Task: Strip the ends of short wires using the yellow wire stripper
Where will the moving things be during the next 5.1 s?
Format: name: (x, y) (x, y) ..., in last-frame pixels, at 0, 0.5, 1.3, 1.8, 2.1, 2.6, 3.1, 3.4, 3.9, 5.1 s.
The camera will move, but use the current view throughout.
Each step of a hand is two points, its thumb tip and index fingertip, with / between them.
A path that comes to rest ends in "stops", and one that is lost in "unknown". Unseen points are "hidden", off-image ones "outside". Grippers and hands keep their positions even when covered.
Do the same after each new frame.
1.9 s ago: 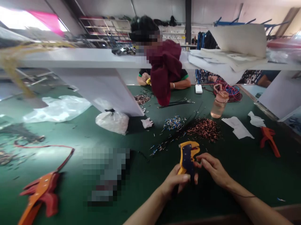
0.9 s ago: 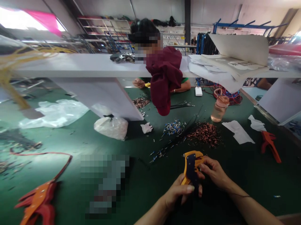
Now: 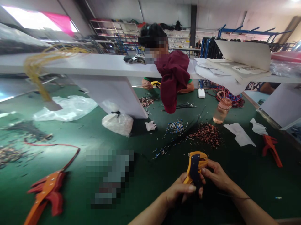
yellow and navy wire stripper: (195, 169) (192, 167) (180, 155) (180, 156) (183, 157) (184, 158) (186, 159) (183, 158) (186, 159) (189, 165)
thin black wire with blue tip: (233, 194) (239, 193) (230, 187) (238, 191) (238, 189) (234, 184) (230, 176) (228, 176) (232, 176) (230, 190)
left hand: (193, 189)/(203, 179) (195, 188)/(201, 176) (185, 166)/(186, 157) (188, 167)/(188, 159) (191, 168)/(190, 160) (192, 170)/(191, 162) (192, 172)/(192, 165) (191, 170)/(190, 162) (193, 173)/(194, 161) (198, 179)/(195, 176)
right hand: (201, 169)/(202, 176) (216, 148)/(213, 146) (199, 171)/(194, 167) (203, 164)/(199, 165) (204, 161)/(201, 163) (203, 163)/(201, 165) (205, 158)/(204, 162) (204, 159)/(203, 163) (211, 158)/(210, 163) (206, 168)/(205, 173)

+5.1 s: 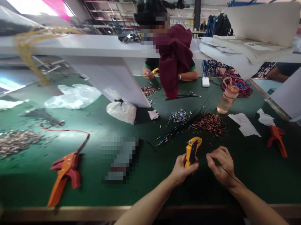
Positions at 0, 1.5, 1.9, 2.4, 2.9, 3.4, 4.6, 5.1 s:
yellow and navy wire stripper: (191, 153) (191, 141) (187, 142) (180, 142) (194, 149) (192, 148) (196, 154) (196, 158)
thin black wire with blue tip: (231, 176) (211, 168) (212, 169) (236, 157) (241, 180) (239, 183) (237, 155) (237, 154)
left hand: (200, 165)/(196, 162) (189, 159)/(199, 154) (183, 158)/(197, 151) (191, 157)/(193, 147) (203, 170)/(202, 157) (201, 168)/(201, 157) (198, 180)/(205, 166) (201, 178)/(199, 178)
right hand: (208, 155)/(206, 160) (195, 178)/(195, 180) (195, 182)/(194, 183) (214, 148)/(214, 153) (212, 149)/(211, 155) (210, 154)/(208, 158) (217, 145)/(217, 152) (217, 147)/(216, 153)

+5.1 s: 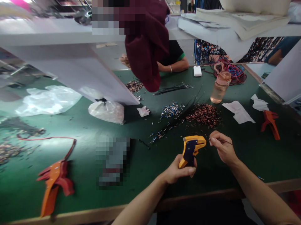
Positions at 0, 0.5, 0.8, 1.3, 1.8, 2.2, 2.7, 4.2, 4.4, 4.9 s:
yellow and navy wire stripper: (190, 151) (177, 141) (176, 140) (185, 146) (183, 143) (181, 143) (168, 137) (185, 142) (184, 142) (183, 143)
thin black wire with blue tip: (230, 143) (230, 143) (226, 149) (227, 168) (228, 170) (234, 170) (229, 166) (233, 170) stops
left hand: (196, 171)/(195, 170) (184, 161)/(190, 152) (183, 162)/(192, 145) (184, 171)/(197, 159) (183, 167)/(196, 157) (184, 167)/(195, 155) (178, 149)/(183, 140) (192, 159)/(195, 147) (191, 159)/(194, 149) (193, 155)/(189, 159)
right hand: (210, 138)/(210, 144) (210, 136)/(212, 143) (204, 141)/(205, 147) (198, 148)/(195, 152) (196, 150)/(199, 155) (211, 131)/(210, 127) (195, 156)/(191, 146) (205, 148)/(203, 150) stops

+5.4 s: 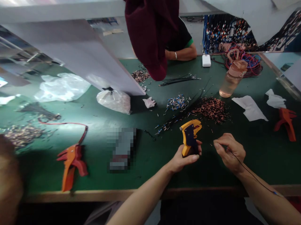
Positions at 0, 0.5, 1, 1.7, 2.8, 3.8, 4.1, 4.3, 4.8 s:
yellow and navy wire stripper: (190, 137) (188, 138) (190, 137) (195, 144) (182, 134) (188, 139) (187, 138) stops
thin black wire with blue tip: (244, 167) (242, 168) (242, 143) (241, 142) (238, 168) (245, 183) (244, 184) stops
left hand: (197, 159)/(201, 144) (197, 153)/(195, 154) (193, 159)/(203, 147) (197, 168)/(206, 157) (189, 153)/(199, 139) (190, 162)/(202, 150) (193, 157)/(201, 150) (194, 157)/(201, 150) (192, 159)/(200, 146)
right hand: (215, 142)/(213, 146) (213, 145)/(211, 148) (221, 135)/(220, 138) (219, 133)/(218, 135) (209, 144)/(208, 147) (204, 143)/(206, 148) (204, 140)/(206, 145) (204, 140)/(206, 145) (212, 133)/(211, 136)

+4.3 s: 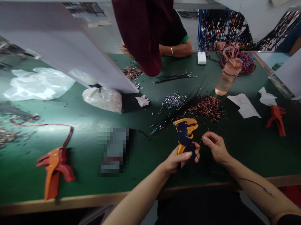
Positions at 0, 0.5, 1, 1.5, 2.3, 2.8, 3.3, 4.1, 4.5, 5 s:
yellow and navy wire stripper: (185, 136) (183, 135) (176, 131) (179, 131) (189, 136) (190, 137) (189, 137) (188, 139) (189, 141) (190, 139)
thin black wire with blue tip: (240, 178) (239, 176) (231, 173) (223, 165) (236, 160) (233, 164) (234, 165) (234, 165) (234, 166) (243, 158)
left hand: (191, 155)/(197, 148) (189, 157)/(197, 144) (186, 149)/(191, 137) (189, 151)/(194, 137) (195, 157)/(202, 142) (194, 159)/(202, 144) (193, 159)/(202, 144) (196, 156)/(196, 153) (199, 154)/(191, 159) (193, 162)/(202, 148)
right hand: (201, 138)/(203, 143) (208, 131)/(207, 134) (202, 145)/(196, 144) (203, 144)/(198, 141) (212, 137)/(210, 139) (207, 144)/(204, 146) (207, 146)/(205, 146) (207, 146)/(204, 147) (206, 147)/(202, 148) (218, 131)/(215, 132)

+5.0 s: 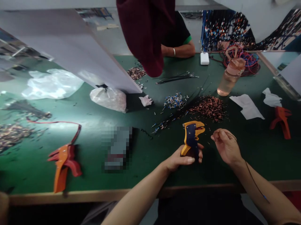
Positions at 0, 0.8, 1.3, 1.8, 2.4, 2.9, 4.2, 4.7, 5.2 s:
yellow and navy wire stripper: (191, 139) (193, 141) (191, 145) (179, 133) (184, 136) (185, 137) (184, 133) (191, 138) (190, 138)
thin black wire with blue tip: (245, 161) (241, 162) (242, 162) (235, 164) (212, 158) (211, 149) (228, 143) (229, 141) (225, 140)
left hand: (193, 162)/(203, 148) (195, 165)/(203, 152) (198, 161)/(194, 161) (188, 153)/(196, 141) (186, 161)/(200, 147) (187, 161)/(198, 150) (191, 154)/(198, 139) (196, 162)/(203, 145) (196, 159)/(203, 146)
right hand: (219, 132)/(217, 133) (211, 133)/(210, 136) (211, 135)/(210, 138) (211, 136)/(210, 139) (204, 138)/(199, 141) (210, 132)/(209, 138) (205, 143)/(202, 145) (209, 141)/(205, 142) (208, 141)/(205, 144)

